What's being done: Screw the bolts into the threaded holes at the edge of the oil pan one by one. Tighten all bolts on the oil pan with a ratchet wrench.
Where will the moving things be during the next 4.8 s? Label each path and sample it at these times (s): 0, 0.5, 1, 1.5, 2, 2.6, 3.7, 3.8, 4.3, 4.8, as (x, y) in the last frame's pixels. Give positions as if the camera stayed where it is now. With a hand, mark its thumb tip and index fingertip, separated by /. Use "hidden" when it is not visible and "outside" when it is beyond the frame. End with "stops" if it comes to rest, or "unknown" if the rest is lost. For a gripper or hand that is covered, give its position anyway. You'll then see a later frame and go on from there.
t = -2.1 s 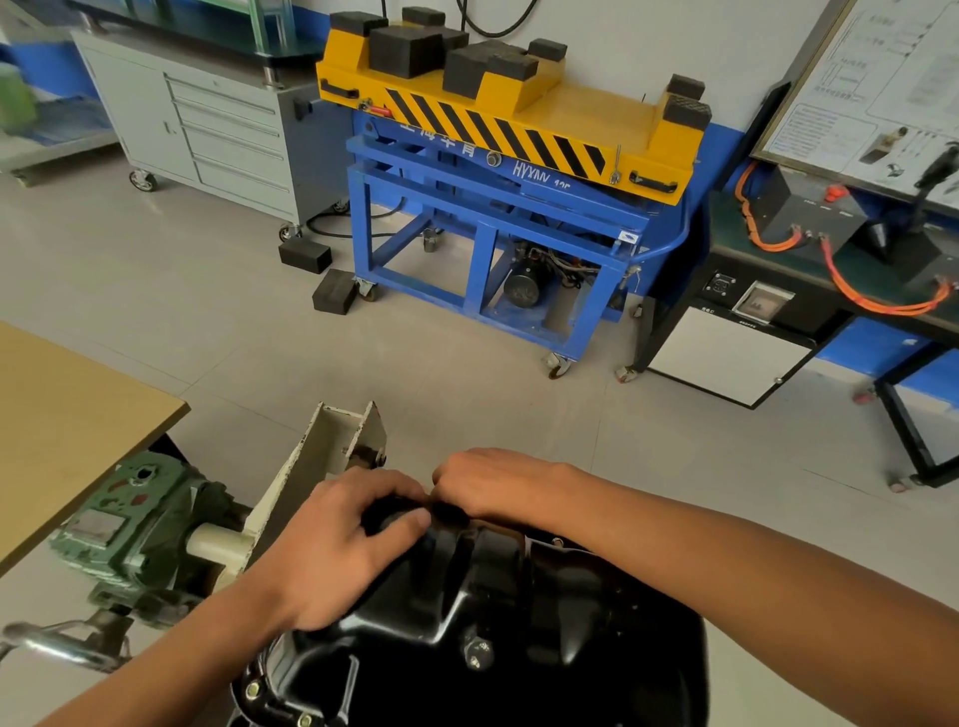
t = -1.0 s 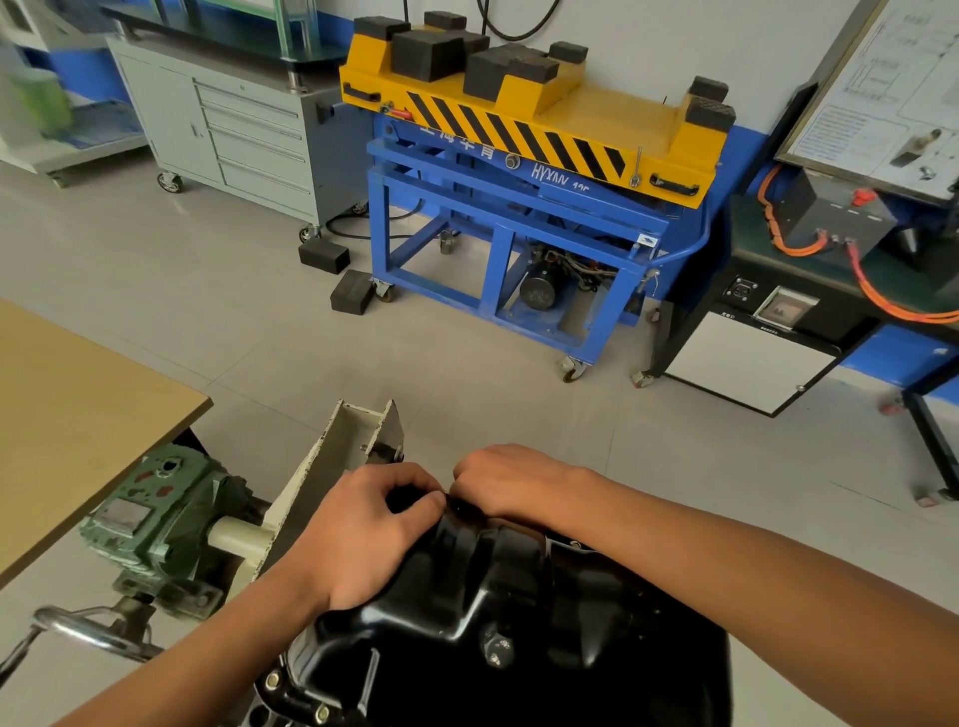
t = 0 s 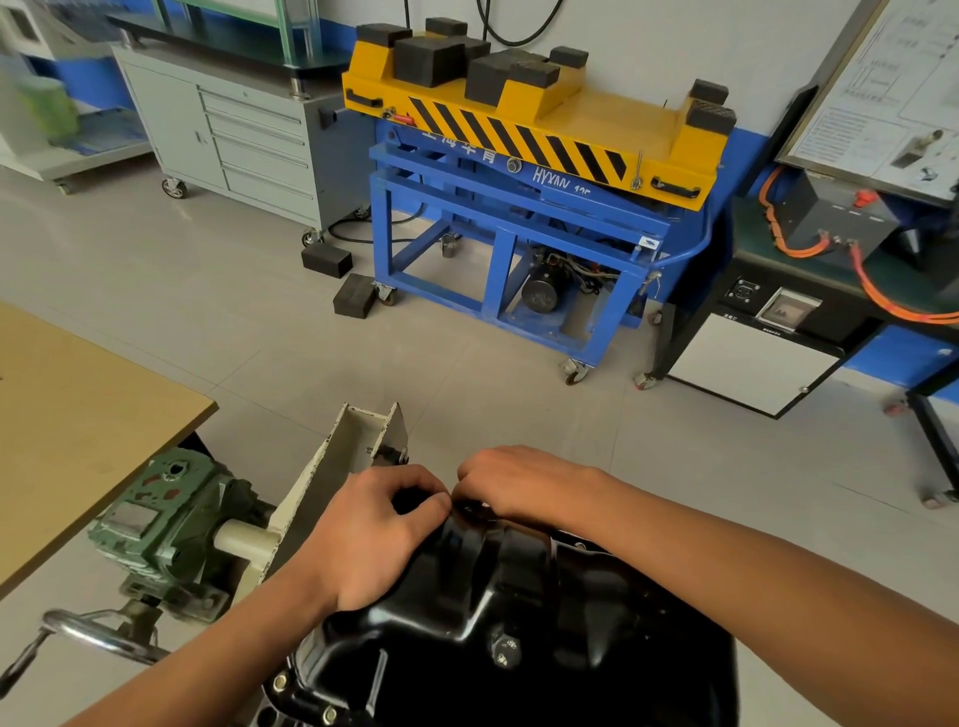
left hand: (443, 495)/(454, 510) (445, 495)/(455, 509) (445, 495)/(456, 508) (443, 494)/(457, 510) (443, 495)/(454, 508) (438, 501)/(447, 519) outside outside outside outside
right hand: (464, 509)/(471, 511) (465, 507)/(474, 510) (462, 507)/(471, 510) (470, 500)/(478, 504) (459, 505)/(470, 506) (453, 481)/(467, 491) outside outside outside outside

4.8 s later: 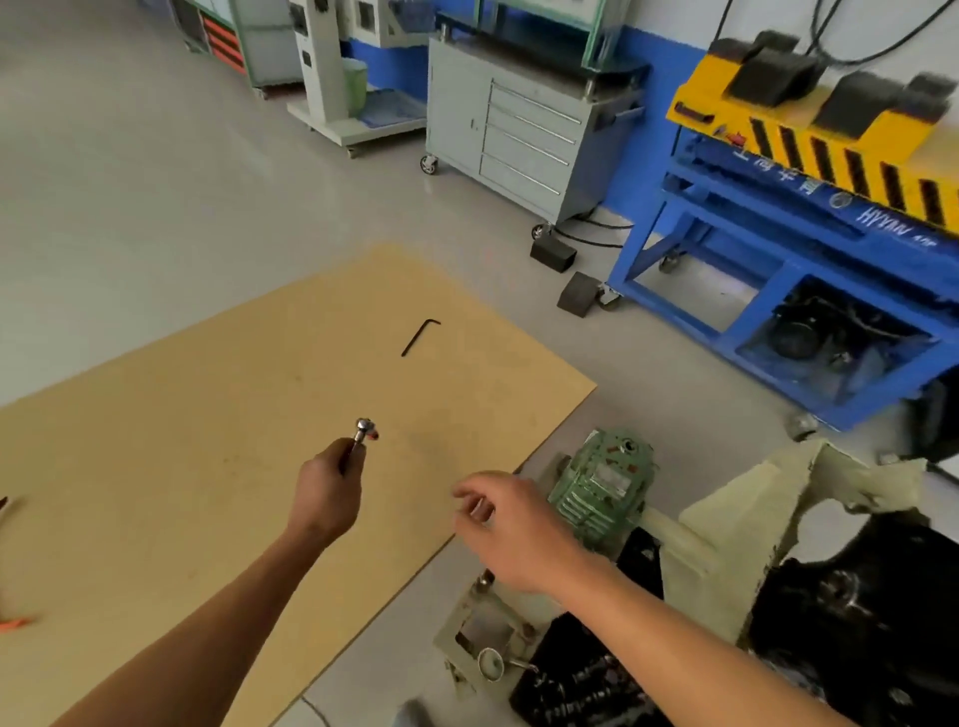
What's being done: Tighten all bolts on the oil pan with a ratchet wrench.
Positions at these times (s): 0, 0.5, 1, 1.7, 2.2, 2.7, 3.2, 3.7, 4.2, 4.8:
ratchet wrench with red handle and socket extension: (361, 433) outside outside outside outside outside outside outside outside outside
left hand: (355, 447)/(357, 469) outside outside outside outside outside outside outside outside outside
right hand: (450, 509)/(447, 490) outside outside outside outside outside outside outside outside outside

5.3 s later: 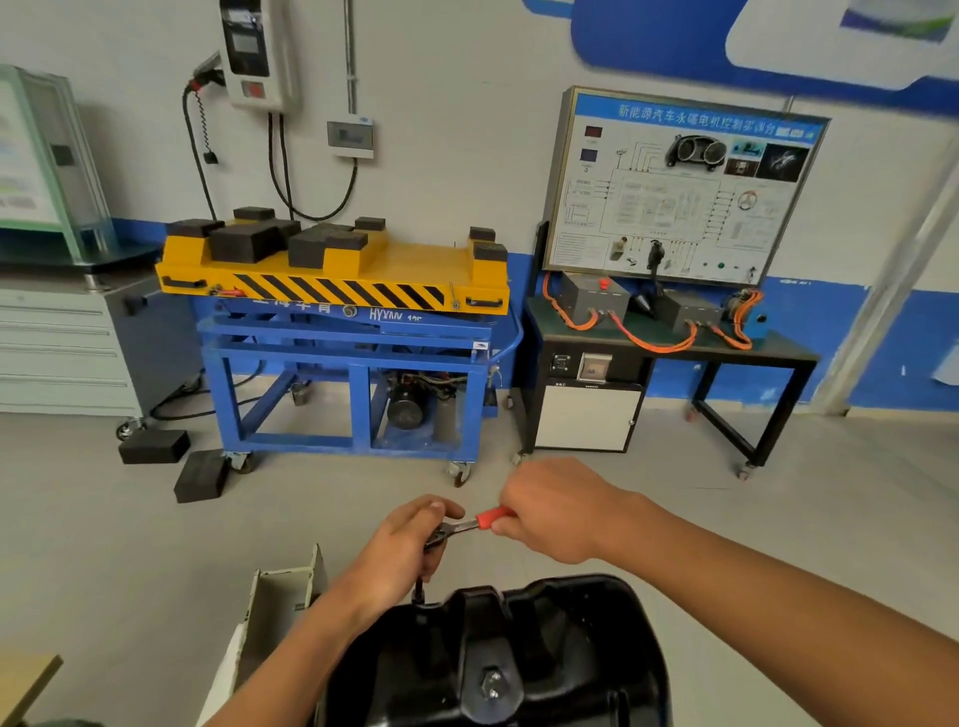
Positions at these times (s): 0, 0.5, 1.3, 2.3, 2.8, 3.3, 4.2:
ratchet wrench with red handle and socket extension: (465, 526) (468, 569) (449, 577) (451, 516) (452, 523) (447, 575) (441, 507)
left hand: (435, 504)/(459, 520) (449, 504)/(470, 526) (433, 524)/(453, 527) (446, 508)/(472, 532) (445, 505)/(451, 517) (437, 506)/(445, 523) (436, 463)/(477, 462)
right hand: (487, 520)/(532, 524) (480, 584)/(519, 593) (448, 605)/(487, 589) (468, 478)/(479, 481) (456, 515)/(507, 503) (423, 564)/(485, 588) (434, 542)/(447, 516)

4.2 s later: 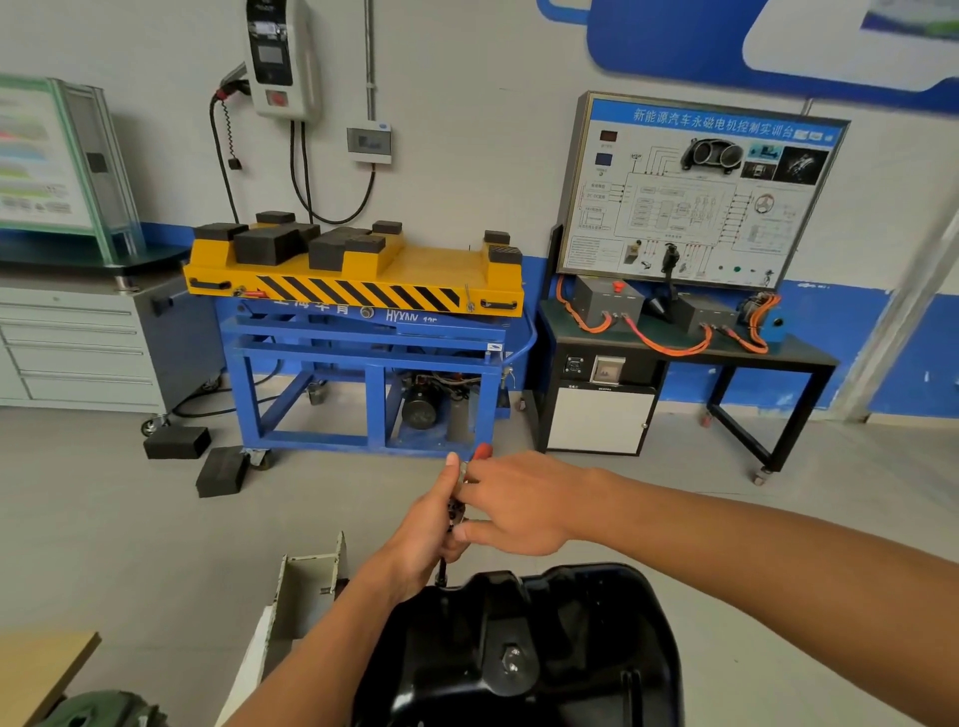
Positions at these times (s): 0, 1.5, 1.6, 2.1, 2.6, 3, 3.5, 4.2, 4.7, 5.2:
ratchet wrench with red handle and socket extension: (462, 495) (484, 548) (489, 548) (450, 509) (451, 510) (454, 520) (456, 560) (449, 510) stops
left hand: (457, 453)/(495, 454) (459, 533)/(461, 538) (463, 534)/(464, 538) (457, 533)/(449, 560) (460, 533)/(453, 553) (457, 530)/(446, 563) (442, 543)/(449, 565) (456, 532)/(432, 561) (458, 533)/(434, 564) (456, 535)/(459, 553)
right hand: (456, 526)/(467, 503) (467, 514)/(466, 515) (470, 523)/(468, 515) (462, 509)/(465, 515) (452, 522)/(470, 510) (430, 515)/(471, 517) (436, 512)/(462, 535) (459, 516)/(475, 518) (458, 520)/(456, 520) (435, 523)/(481, 518)

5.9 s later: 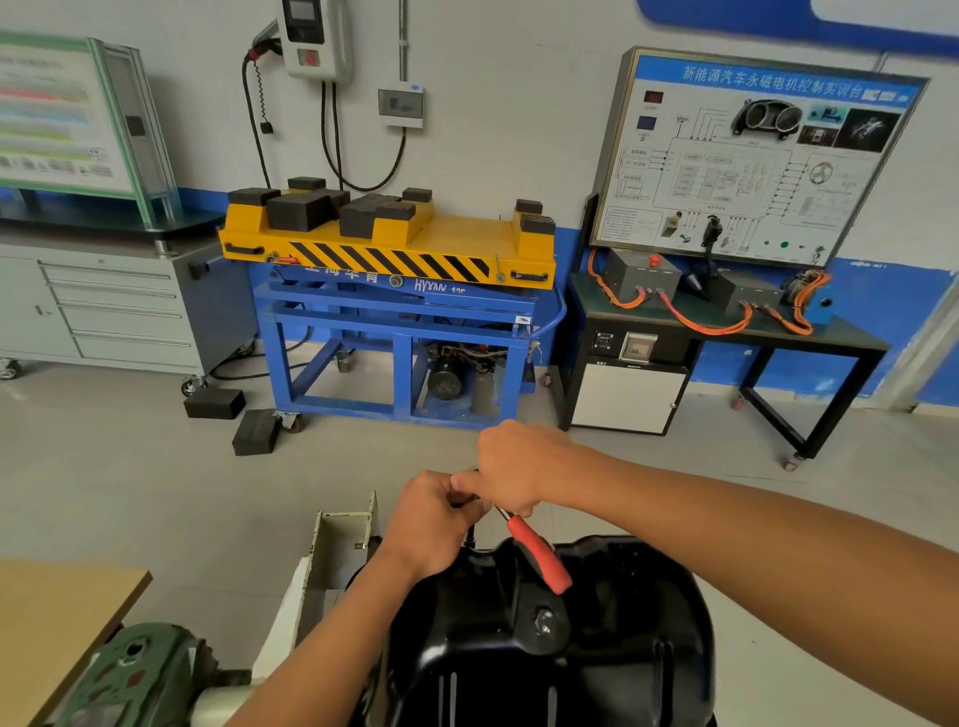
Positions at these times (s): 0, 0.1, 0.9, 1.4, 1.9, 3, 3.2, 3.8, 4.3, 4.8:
ratchet wrench with red handle and socket extension: (509, 519) (511, 516) (493, 484) (487, 479) (483, 478) (485, 474) (485, 476) (495, 525) (498, 521) (514, 495)
right hand: (450, 471)/(507, 494) (451, 473)/(506, 490) (497, 489)/(524, 485) (485, 502)/(524, 478) (492, 489)/(501, 480) (478, 490)/(521, 469) (472, 490)/(521, 471) (458, 473)/(497, 505) (453, 475)/(506, 505) (470, 491)/(518, 500)

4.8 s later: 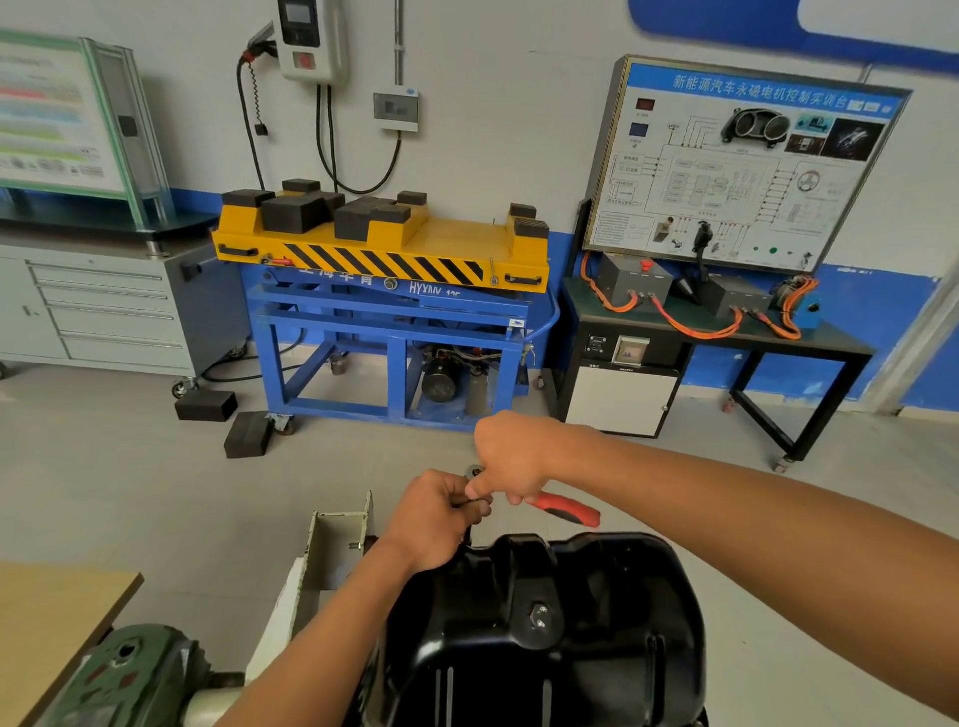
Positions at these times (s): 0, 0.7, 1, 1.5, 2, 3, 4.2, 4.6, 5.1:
ratchet wrench with red handle and socket extension: (509, 493) (476, 468) (473, 470) (511, 500) (491, 520) (478, 469) (477, 468) (476, 472) (504, 519)
left hand: (487, 504)/(487, 515) (480, 507)/(481, 518) (483, 504)/(485, 514) (477, 509)/(483, 520) (475, 509)/(473, 526) (474, 504)/(465, 528) (478, 504)/(467, 519) stops
right hand: (466, 489)/(514, 498) (497, 472)/(482, 477) (498, 468)/(497, 471) (453, 480)/(506, 481) (444, 475)/(500, 502) (482, 479)/(475, 469) (479, 484)/(487, 486) (465, 477)/(510, 477) (462, 465)/(503, 483)

